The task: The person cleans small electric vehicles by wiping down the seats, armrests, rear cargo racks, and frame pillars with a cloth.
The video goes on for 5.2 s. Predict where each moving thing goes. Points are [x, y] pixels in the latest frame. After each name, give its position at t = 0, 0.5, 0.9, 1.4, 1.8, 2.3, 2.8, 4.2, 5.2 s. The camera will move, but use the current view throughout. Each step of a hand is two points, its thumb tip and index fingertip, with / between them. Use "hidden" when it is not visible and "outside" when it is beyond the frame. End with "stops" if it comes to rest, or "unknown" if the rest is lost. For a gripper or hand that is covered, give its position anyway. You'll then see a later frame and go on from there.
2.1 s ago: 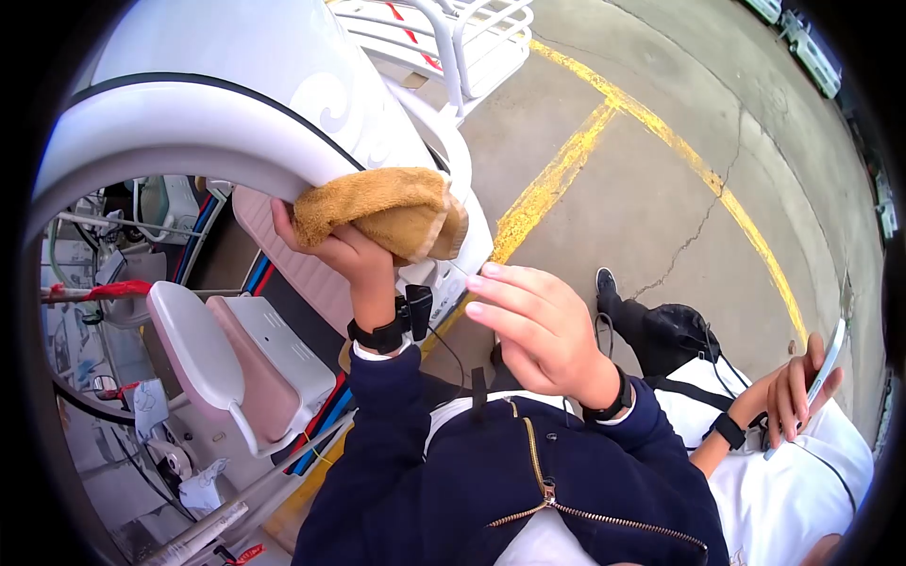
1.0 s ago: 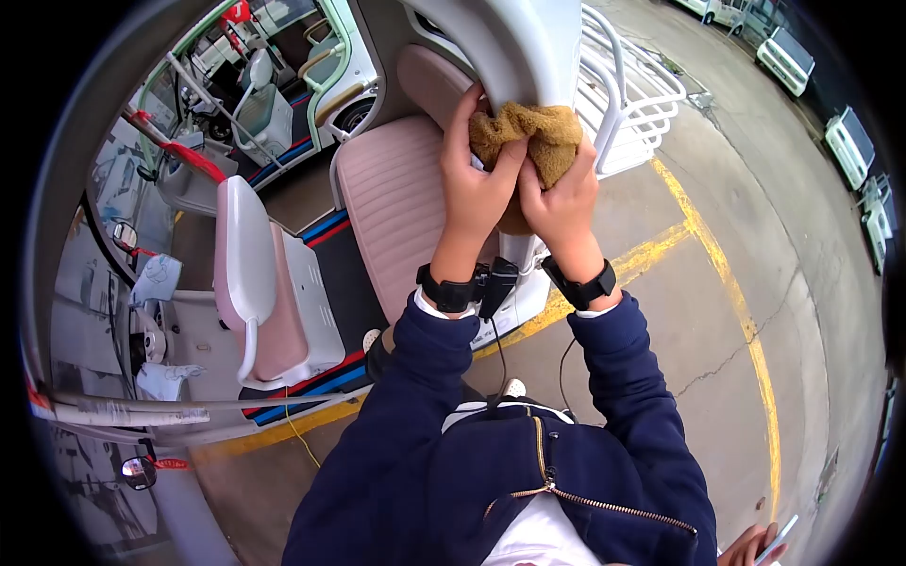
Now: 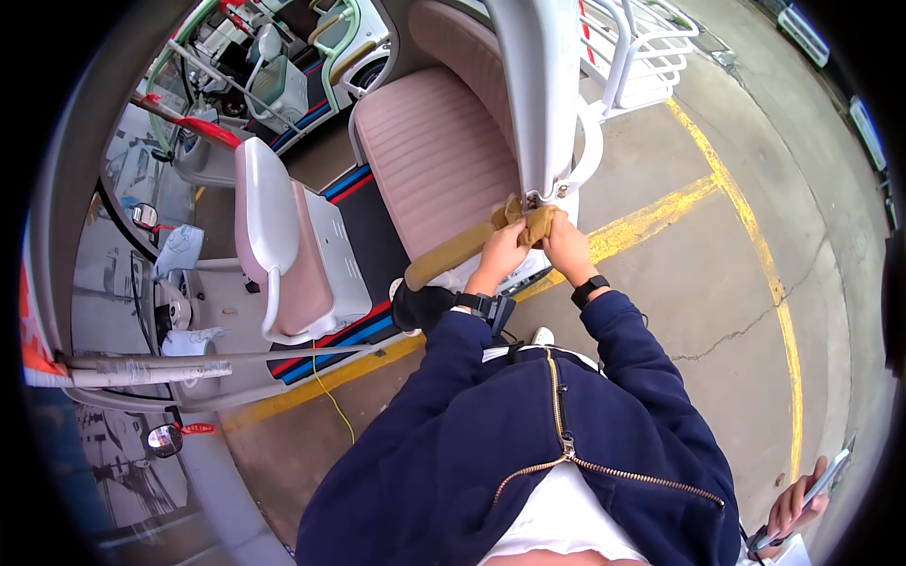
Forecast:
tan cleaning cloth: [528, 222] [573, 253] [574, 164] [580, 135] [581, 147] [571, 211] [521, 279] [555, 101] [543, 239]
left hand: [528, 239]/[529, 214] [545, 269]/[538, 253] [556, 231]/[564, 195] [583, 193]/[576, 174] [566, 197]/[563, 180] [556, 241]/[561, 223] [484, 266]/[492, 249] [544, 137]/[512, 103] [520, 231]/[521, 204]
right hand: [541, 230]/[550, 218] [596, 250]/[605, 234] [567, 169]/[570, 143] [579, 150]/[579, 128] [578, 154]/[584, 134] [568, 224]/[574, 212] [540, 299]/[553, 287] [536, 130]/[566, 78] [562, 256]/[568, 239]

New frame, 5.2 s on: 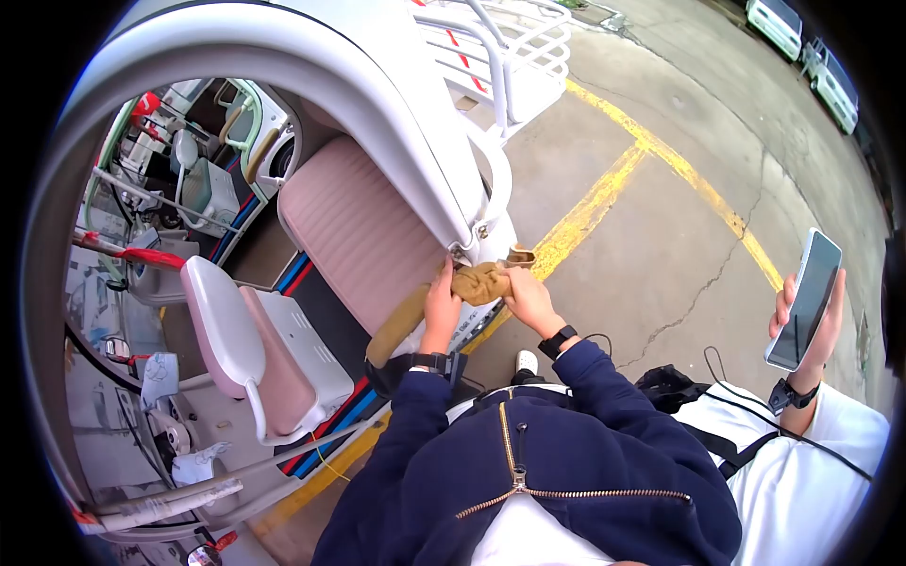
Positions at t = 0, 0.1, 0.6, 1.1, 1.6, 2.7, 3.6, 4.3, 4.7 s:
tan cleaning cloth: [480, 283] [500, 305] [443, 239] [421, 143] [468, 252] [414, 286] [410, 288] [470, 266] [397, 152]
left hand: [455, 283]/[449, 257] [456, 292]/[455, 265] [391, 282]/[371, 256] [403, 180]/[366, 146] [462, 284]/[455, 267] [428, 319]/[390, 310] [411, 313]/[389, 308] [432, 293]/[425, 260] [400, 166]/[345, 121]
right hand: [504, 293]/[504, 274] [514, 307]/[523, 298] [512, 213]/[508, 182] [411, 157]/[443, 110] [466, 257]/[478, 227] [404, 303]/[411, 284] [407, 301]/[415, 288] [527, 254]/[512, 231] [378, 172]/[407, 143]

